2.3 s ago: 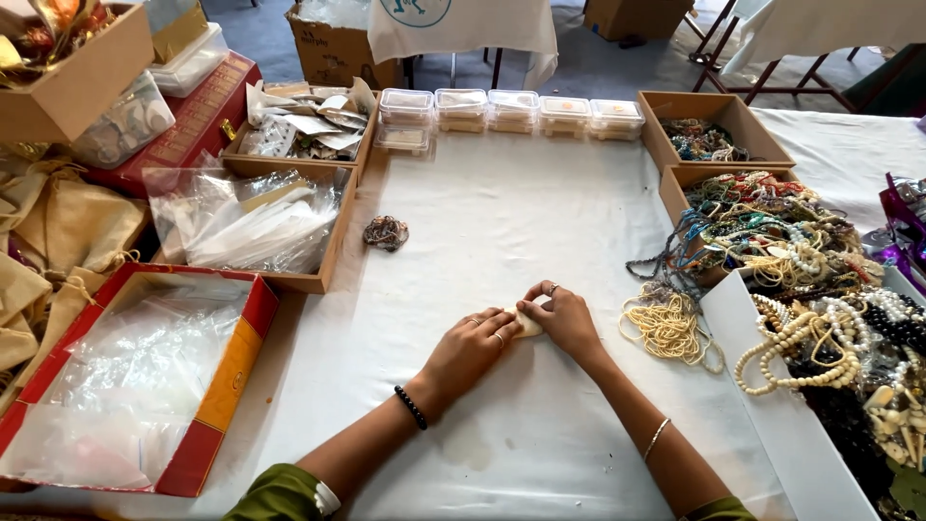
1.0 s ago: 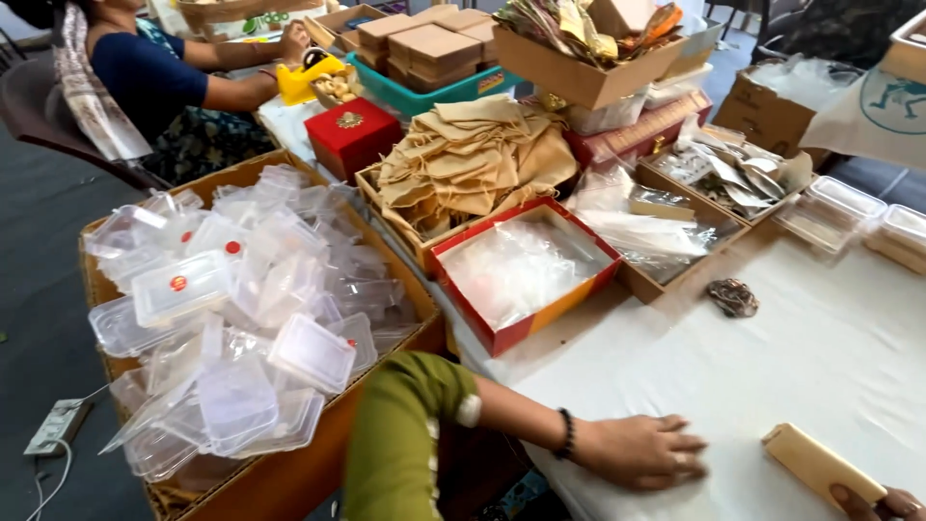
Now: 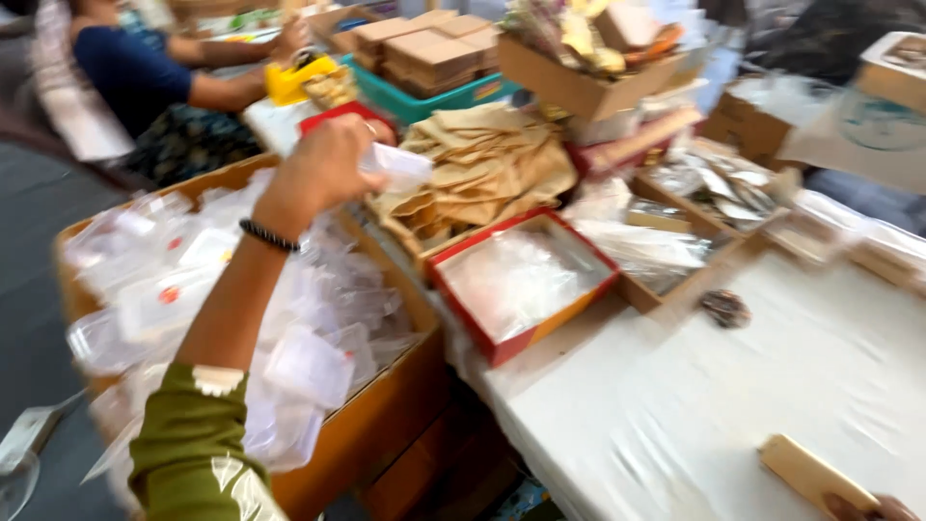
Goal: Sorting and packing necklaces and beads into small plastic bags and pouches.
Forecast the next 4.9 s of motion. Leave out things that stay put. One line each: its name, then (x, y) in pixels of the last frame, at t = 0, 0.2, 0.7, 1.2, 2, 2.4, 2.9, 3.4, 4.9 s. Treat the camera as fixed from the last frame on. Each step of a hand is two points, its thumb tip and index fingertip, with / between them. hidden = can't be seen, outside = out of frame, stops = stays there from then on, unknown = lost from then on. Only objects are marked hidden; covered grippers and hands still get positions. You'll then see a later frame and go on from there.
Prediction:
folded beige cloth pouch: (815, 480) (821, 482) (873, 508) (895, 514) outside (812, 507) (819, 491) (794, 471) (791, 475)
clear plastic box with red sticker: (396, 168) (600, 253) (803, 467) (804, 478) (824, 499) (827, 498) (807, 483) (791, 471) (789, 475)
left hand: (386, 185)/(387, 148) (584, 269)/(616, 234) (800, 465)/(812, 454) (796, 463)/(807, 457) outside/(847, 473) outside/(845, 454) (770, 497)/(800, 479) (731, 468)/(754, 463) (745, 468)/(781, 445)

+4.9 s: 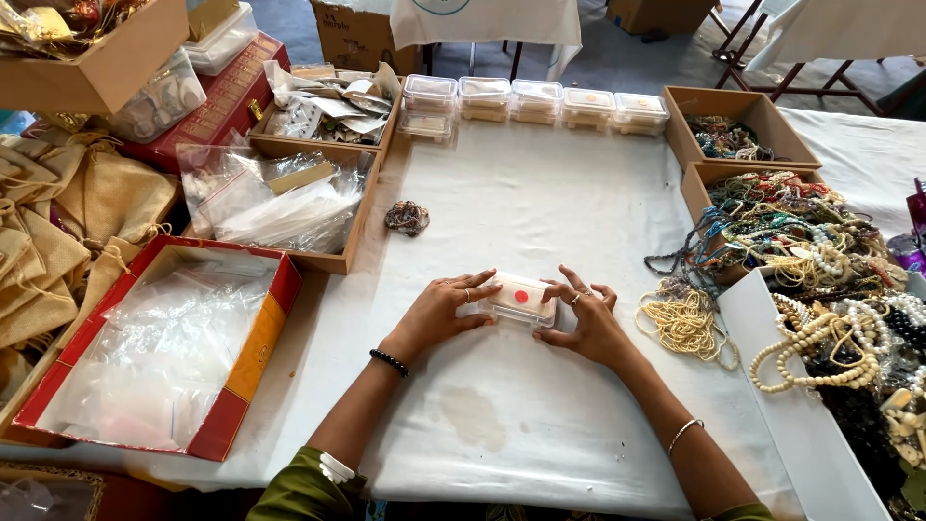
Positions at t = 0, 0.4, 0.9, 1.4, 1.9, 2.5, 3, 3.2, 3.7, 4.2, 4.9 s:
folded beige cloth pouch: (519, 302) (520, 301) (520, 301) (526, 269) (535, 140) (472, 127) (478, 127) stops
clear plastic box with red sticker: (519, 302) (520, 301) (520, 301) (527, 268) (536, 140) (475, 128) (475, 120) (480, 127) stops
dark grey bead necklace: (667, 262) (667, 262) (667, 262) (667, 262) (667, 262) (667, 262) (667, 262) (667, 262) (667, 262) (648, 251) (604, 264)
left hand: (494, 324)/(502, 287) (493, 325)/(502, 287) (494, 324)/(501, 287) (496, 309)/(499, 268) (481, 314)/(495, 304) (477, 312)/(486, 308) (481, 313)/(489, 309) (484, 314)/(490, 314) (496, 290)/(498, 291) (515, 310)/(522, 297) (520, 328)/(531, 293)
right hand: (537, 339)/(545, 303) (538, 337)/(546, 299) (568, 301)/(563, 274) (535, 285)/(526, 251) (540, 158)/(544, 134) (486, 139)/(476, 123) (487, 137)/(470, 120) (495, 175)/(477, 164) (585, 275)/(577, 259) (603, 284)/(603, 283) (566, 300)/(569, 295)

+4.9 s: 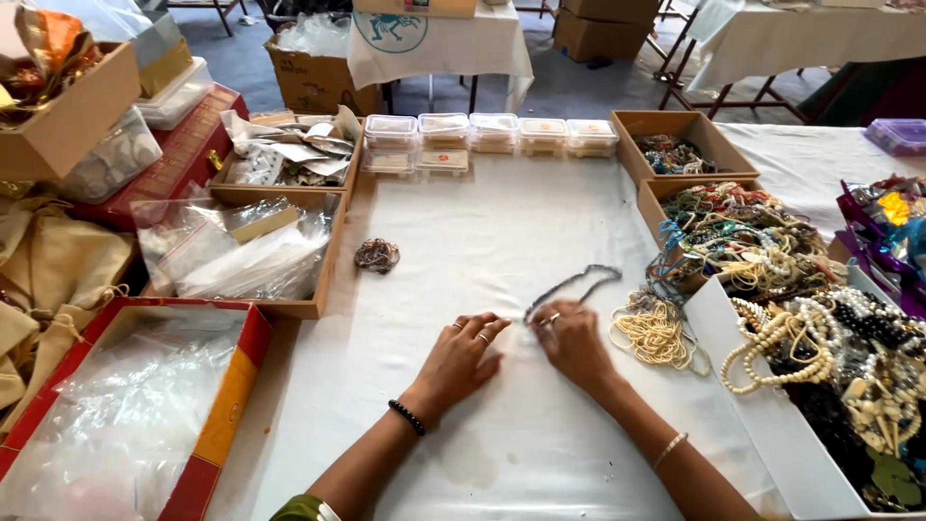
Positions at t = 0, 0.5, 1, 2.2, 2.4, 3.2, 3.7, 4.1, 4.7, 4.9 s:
dark grey bead necklace: (576, 284) (537, 315) (524, 357) (500, 322) (503, 326) (508, 352) (512, 364) (531, 341) (550, 348) (551, 349)
left hand: (499, 356)/(506, 320) (502, 342)/(513, 348) (492, 332)/(533, 348) (477, 316)/(500, 312) (494, 334)/(511, 312) (509, 364)/(509, 348) (504, 365)/(490, 324) (450, 332)/(440, 309) (161, 317)/(143, 319) (163, 311)/(146, 315)
right hand: (541, 323)/(544, 318) (576, 294)/(575, 291) (545, 331)/(534, 321) (516, 353)/(519, 342) (520, 357)/(526, 349) (521, 362)/(511, 329) (524, 366)/(514, 340) (536, 337)/(524, 327) (542, 357)/(537, 321) (544, 357)/(538, 328)

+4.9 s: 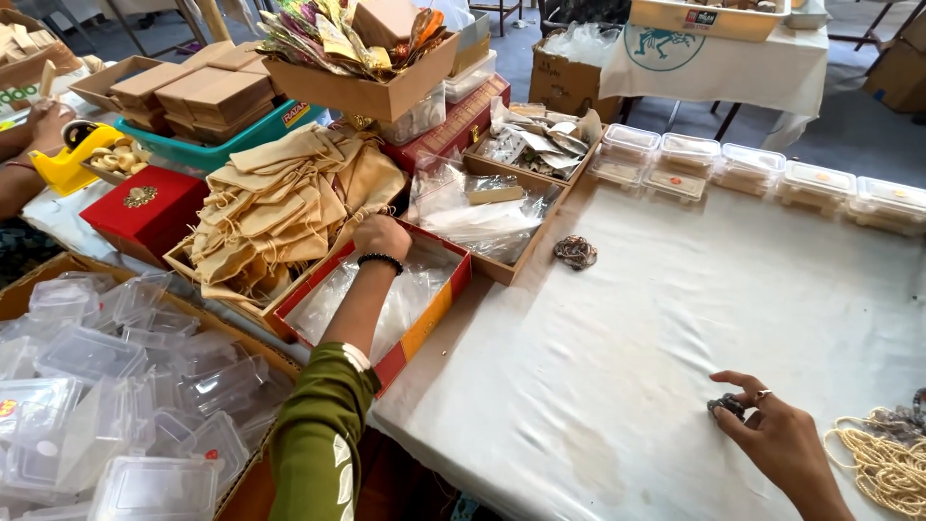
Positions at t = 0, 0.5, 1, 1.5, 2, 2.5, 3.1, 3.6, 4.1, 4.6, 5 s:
dark grey bead necklace: (726, 408) (714, 403) (683, 371) (691, 373) (692, 379) (697, 376) (714, 381) (713, 385) (713, 378) (711, 345) (696, 353)
small clear zip bag: hidden (384, 249) (631, 357) (675, 365) (675, 381) (687, 377) (696, 371) (701, 384) (681, 365) (667, 371) (671, 370)
left hand: (397, 232)/(386, 231) (385, 229)/(378, 224) (636, 326)/(635, 320) (677, 359)/(675, 341) (677, 365)/(664, 333) (687, 382)/(690, 355) (699, 411)/(709, 374) (683, 423)/(706, 367) (674, 397)/(686, 344) (680, 399)/(676, 346) (689, 399)/(691, 352)
right hand: (716, 411)/(720, 379) (712, 403)/(706, 394) (685, 366)/(675, 357) (682, 367)/(683, 361) (690, 364)/(685, 362) (692, 370)/(686, 372) (690, 377)/(697, 380) (681, 382)/(694, 377) (684, 366)/(686, 376) (746, 352)/(728, 342) (757, 364)/(721, 348)

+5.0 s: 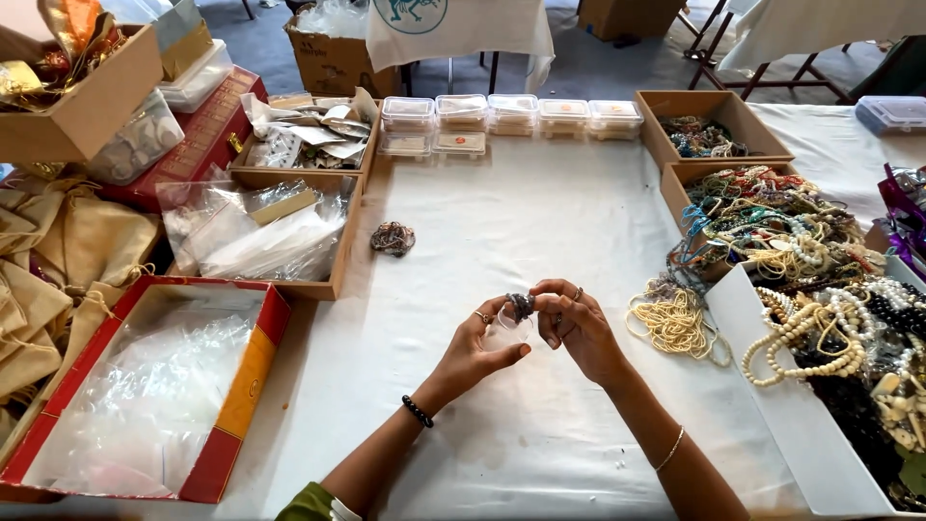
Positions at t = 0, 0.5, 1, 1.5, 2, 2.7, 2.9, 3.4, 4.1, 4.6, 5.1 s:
dark grey bead necklace: (519, 305) (519, 318) (521, 324) (516, 323) (506, 341) (490, 339) (498, 336) (506, 332) (496, 330) (494, 326) (513, 320)
small clear zip bag: (506, 329) (506, 331) (507, 333) (508, 333) (505, 341) (492, 333) (500, 327) (504, 321) (493, 314) (494, 314) (507, 303)
left hand: (527, 349)/(518, 304) (529, 356)/(520, 300) (528, 358)/(518, 302) (527, 355)/(518, 303) (526, 360)/(521, 319) (525, 345)/(503, 287) (527, 347)/(499, 282) (497, 316)/(510, 313) (476, 298)/(498, 296) (474, 297)/(498, 295) (493, 308)/(514, 303)
right hand: (564, 297)/(537, 292) (563, 299)/(533, 300) (554, 305)/(520, 298) (536, 309)/(519, 288) (517, 326)/(499, 310) (515, 339)/(514, 326) (527, 319)/(525, 310) (528, 326)/(528, 318) (524, 338)/(523, 334) (519, 338)/(521, 331) (530, 316)/(533, 314)

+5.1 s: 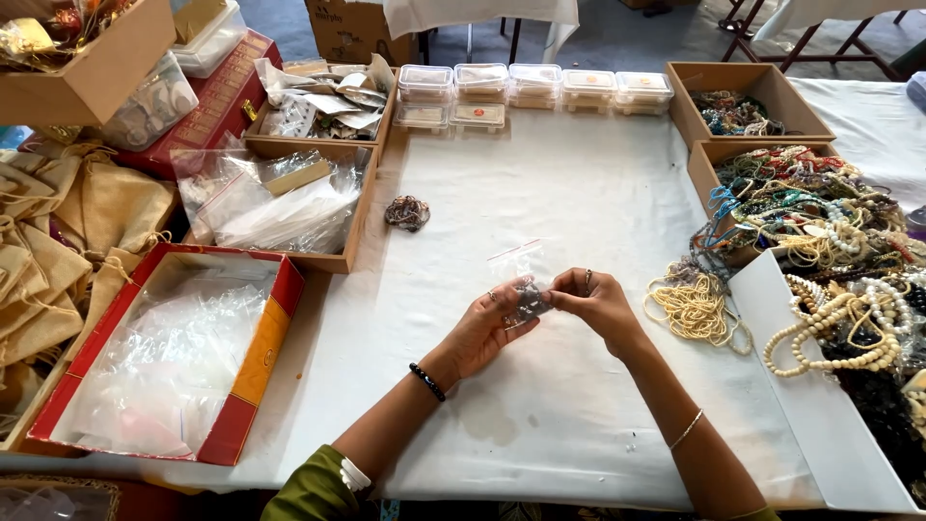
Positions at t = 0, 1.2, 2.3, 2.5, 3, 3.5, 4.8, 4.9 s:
dark grey bead necklace: (528, 300) (525, 311) (519, 301) (513, 298) (529, 293) (522, 293) (526, 281) (526, 281)
left hand: (508, 287)/(530, 283) (511, 288)/(524, 290) (510, 292)/(513, 275) (504, 290)/(507, 272) (507, 285)/(524, 284) (512, 292)/(518, 287) (329, 197)/(312, 193) (246, 184)/(206, 156)
right hand: (547, 296)/(549, 295) (548, 293)/(547, 288) (553, 293)/(537, 291) (546, 302)/(527, 292) (546, 284)/(538, 269) stops

